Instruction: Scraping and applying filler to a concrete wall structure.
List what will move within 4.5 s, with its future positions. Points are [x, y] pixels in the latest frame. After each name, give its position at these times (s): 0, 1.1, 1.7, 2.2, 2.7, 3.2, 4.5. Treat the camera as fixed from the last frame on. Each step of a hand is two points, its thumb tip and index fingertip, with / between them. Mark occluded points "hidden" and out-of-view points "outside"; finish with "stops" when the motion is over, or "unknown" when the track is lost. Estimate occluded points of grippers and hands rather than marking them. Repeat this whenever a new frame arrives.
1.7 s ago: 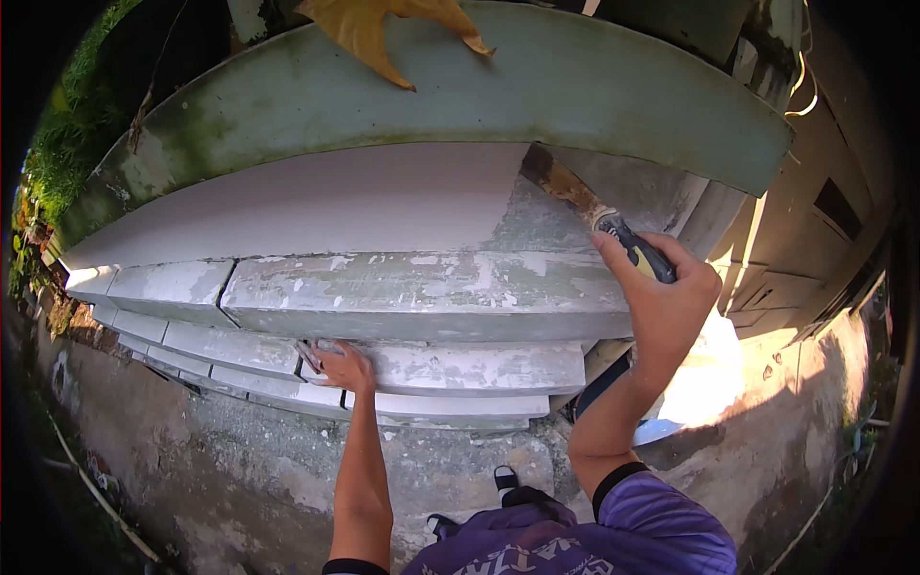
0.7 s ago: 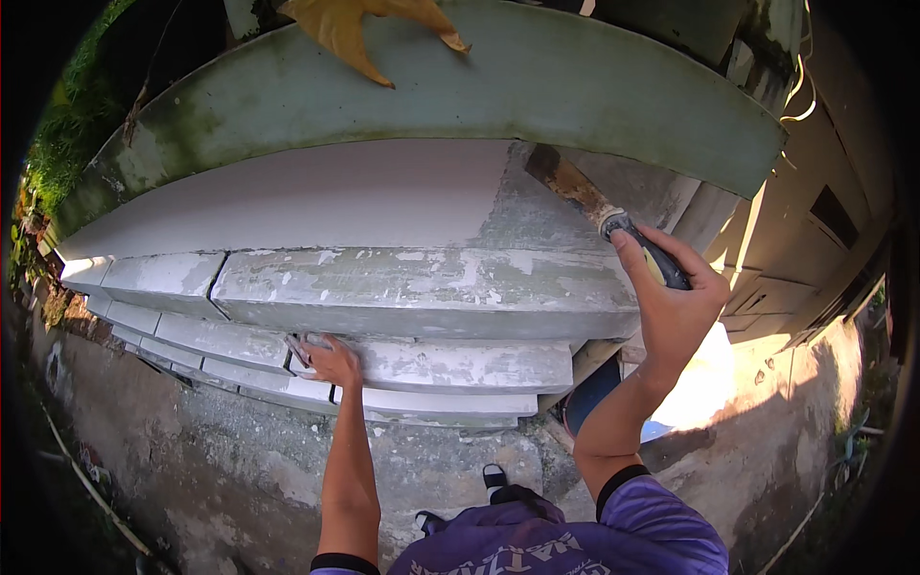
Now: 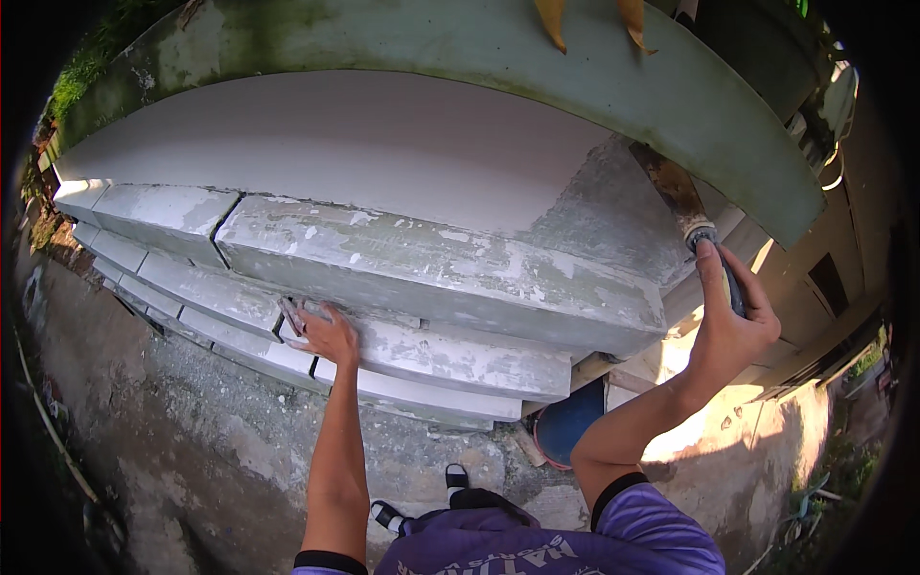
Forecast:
putty knife with black and yellow handle: [693, 224] [520, 489] [505, 504] [514, 551] [511, 564] outside [501, 535]
folded piece of sandpaper: [293, 318] [288, 317] [268, 565] [236, 433] [334, 177] [575, 236] [258, 524]
left hand: [318, 306]/[296, 305] [324, 310]/[301, 304] [283, 556]/[261, 549] [290, 446]/[257, 416] [424, 266]/[358, 201] [607, 353]/[563, 277] [287, 533]/[270, 518]
right hand: [690, 235]/[703, 241] [515, 523]/[526, 504] [503, 530]/[511, 514] [509, 573]/[518, 561] outside/[510, 571] outside [503, 550]/[504, 544]

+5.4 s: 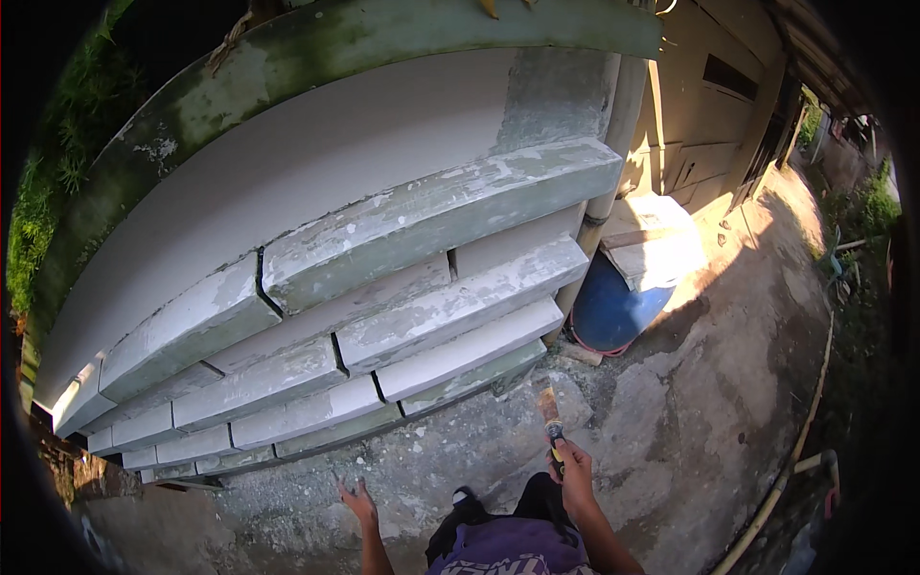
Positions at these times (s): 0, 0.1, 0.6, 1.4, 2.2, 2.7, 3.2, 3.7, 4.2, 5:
putty knife with black and yellow handle: [553, 427] [556, 426] [589, 211] [557, 117] [547, 115] [547, 102] [545, 114] [562, 173] [518, 337] [565, 354]
folded piece of sandpaper: [342, 486] [336, 467] [372, 393] [382, 354] [386, 355] [386, 354] [386, 372] [386, 391] [355, 467] [372, 192]
left hand: [359, 482]/[343, 479] [360, 467]/[344, 461] [420, 402]/[399, 383] [429, 362]/[404, 338] stops
right hand: [556, 443]/[548, 443] [558, 441]/[548, 440] [582, 243]/[595, 208] [562, 141]/[565, 109] [547, 131]/[550, 106] [545, 121]/[548, 98] [545, 130]/[550, 107] [561, 198]/[570, 168] [530, 367]/[529, 330] [578, 380]/[577, 347]

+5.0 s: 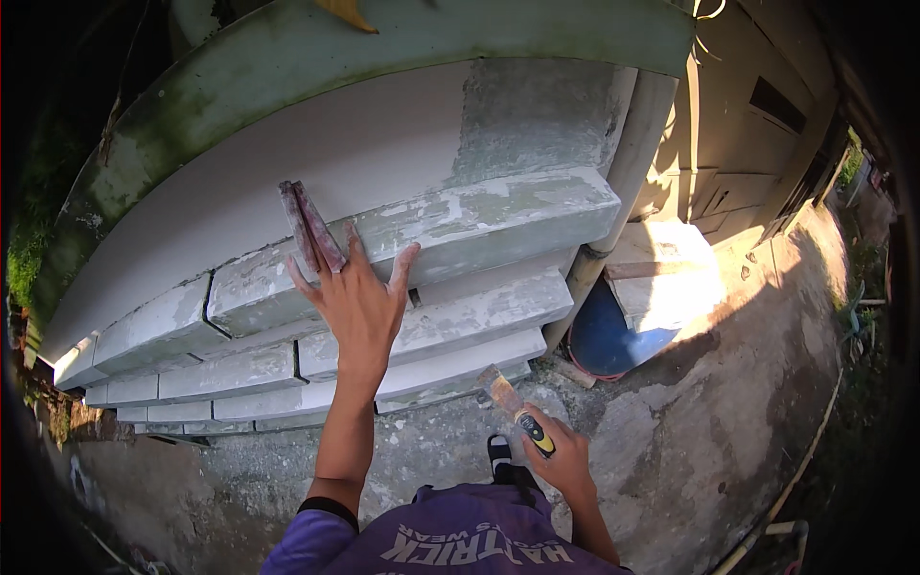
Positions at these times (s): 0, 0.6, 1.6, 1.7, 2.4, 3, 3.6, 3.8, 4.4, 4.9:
putty knife with black and yellow handle: [517, 411] [570, 380] [549, 445] [544, 446] [521, 331] [540, 152] [536, 169] [571, 184] [551, 162] [555, 314]
folded piece of sandpaper: [310, 227] [449, 183] [414, 392] [401, 400] [330, 463] [368, 457] [363, 473] [356, 474] [342, 486] [323, 481]
left hand: [408, 251]/[345, 226] [580, 229]/[490, 210] [446, 428]/[439, 417] [433, 434]/[426, 423] [352, 468]/[344, 462] [386, 456]/[379, 454] [384, 473]/[375, 468] [377, 478]/[368, 472] [361, 493]/[352, 488] [346, 489]/[338, 482]
right hand: [525, 440]/[531, 407] [577, 409]/[584, 378] [541, 467]/[556, 446] [536, 467]/[551, 445] [502, 370]/[533, 336] [557, 173]/[570, 150] [552, 187]/[568, 166] [571, 199]/[589, 179] [556, 178]/[582, 163] [546, 338]/[563, 330]

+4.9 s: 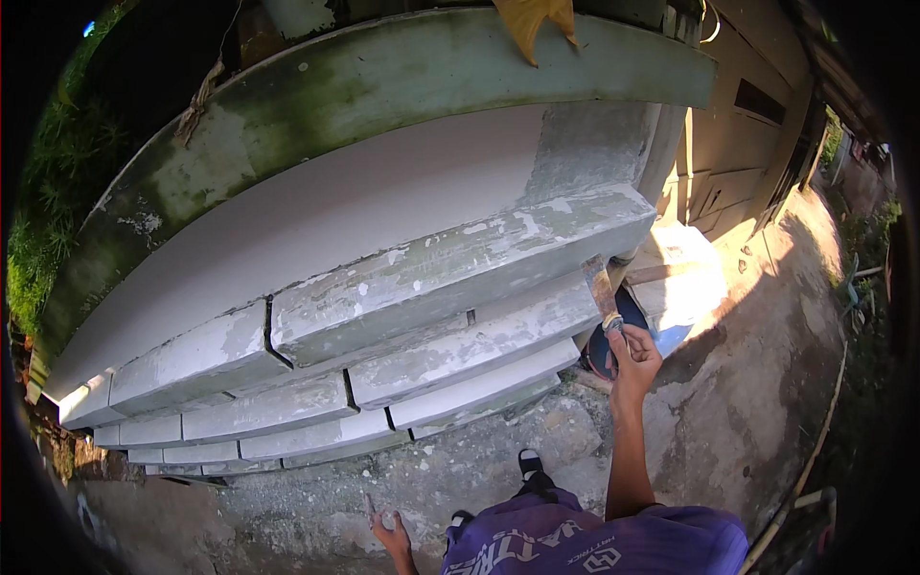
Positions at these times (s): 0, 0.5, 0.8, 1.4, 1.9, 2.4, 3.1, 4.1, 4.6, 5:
putty knife with black and yellow handle: [609, 313] [577, 382] [583, 397] [659, 231] [593, 192] [575, 185] [572, 201] [616, 231] [591, 389] [618, 255]
folded piece of sandpaper: [371, 510] [320, 429] [262, 353] [262, 324] [263, 326] [265, 324] [269, 325] [280, 312] stops
left hand: [396, 516]/[387, 509] [369, 440]/[350, 425] [329, 363]/[303, 333] [311, 334]/[297, 310] [313, 338]/[297, 314] [315, 334]/[300, 311] [318, 335]/[303, 311] stops
right hand: [606, 335]/[617, 327] [572, 417]/[585, 394] [602, 411]/[610, 399] [719, 217]/[696, 224] [595, 228]/[614, 206] [575, 217]/[590, 187] [570, 229]/[586, 201] [610, 259]/[627, 237] [604, 400]/[591, 391] [632, 281]/[635, 252]

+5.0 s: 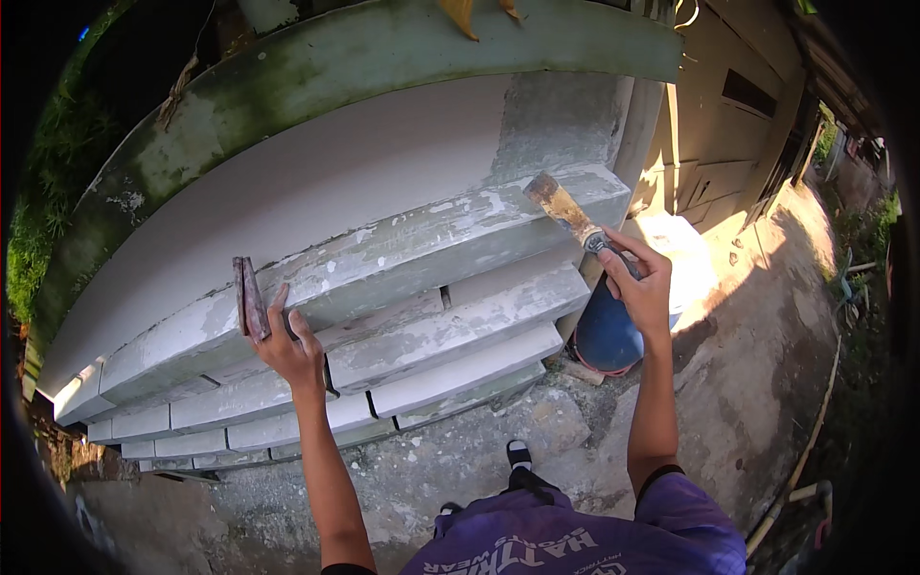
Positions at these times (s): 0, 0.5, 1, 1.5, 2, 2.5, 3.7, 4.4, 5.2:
putty knife with black and yellow handle: [586, 233] [568, 144] [576, 140] [569, 136] [568, 148] [597, 309] [532, 458] [618, 433] [669, 443]
folded piece of sandpaper: [250, 298] [242, 304] [243, 308] [244, 309] [247, 307] [253, 304] [253, 289] [385, 229] [585, 159]
left hand: [291, 311]/[281, 288] [289, 315]/[276, 296] [283, 319]/[272, 304] [284, 320]/[273, 303] [286, 318]/[278, 298] [288, 314]/[282, 293] [288, 301]/[285, 280] [459, 246]/[424, 227] [635, 194]/[607, 168]
right hand: [601, 258]/[604, 230] [591, 153]/[589, 139] [591, 147]/[595, 139] [580, 144]/[590, 137] [577, 156]/[591, 154] [597, 329]/[599, 323] [538, 478]/[540, 466] [629, 446]/[628, 448] [674, 455]/[670, 459]

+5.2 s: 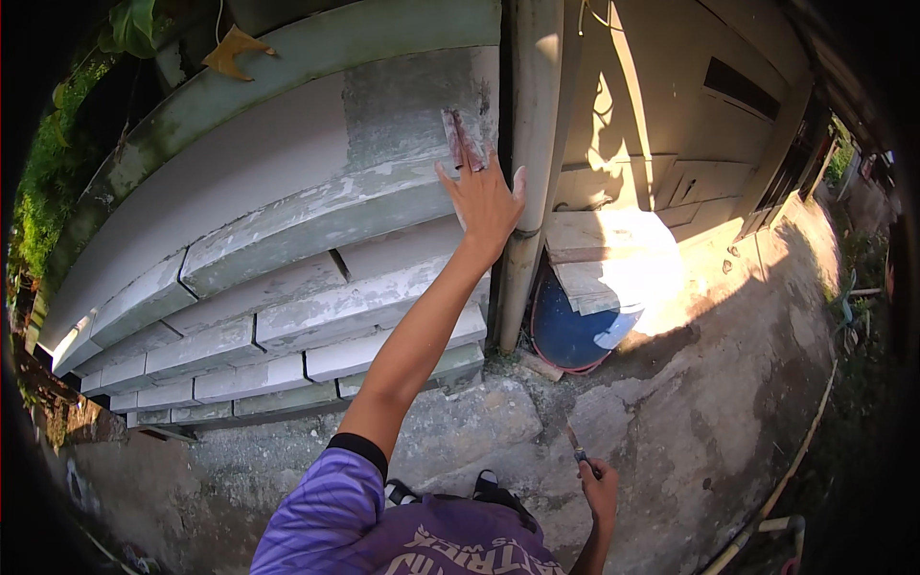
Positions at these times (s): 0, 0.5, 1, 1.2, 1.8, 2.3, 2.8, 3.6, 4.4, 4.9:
putty knife with black and yellow handle: [579, 451] [573, 442] [583, 443] [576, 444] [563, 451] [486, 407] [416, 384] [418, 93] [429, 98] [439, 106]
folded piece of sandpaper: [461, 139] [519, 139] [498, 137] [510, 141] [463, 330] [297, 411] [311, 419] [275, 360] stops
left hand: [521, 173]/[490, 147] [541, 182]/[525, 153] [530, 204]/[511, 165] [548, 199]/[523, 163] [471, 364]/[478, 345] [320, 432]/[317, 418] [328, 438]/[325, 422] [292, 326]/[266, 351] stops
right hand: [581, 465]/[579, 470] [578, 453]/[576, 461] [586, 455]/[584, 463] [580, 460]/[579, 464] [560, 466]/[563, 465] [479, 429]/[489, 417] [407, 408]/[421, 394] [424, 81]/[453, 53] [452, 81]/[472, 80] [463, 95]/[468, 100]

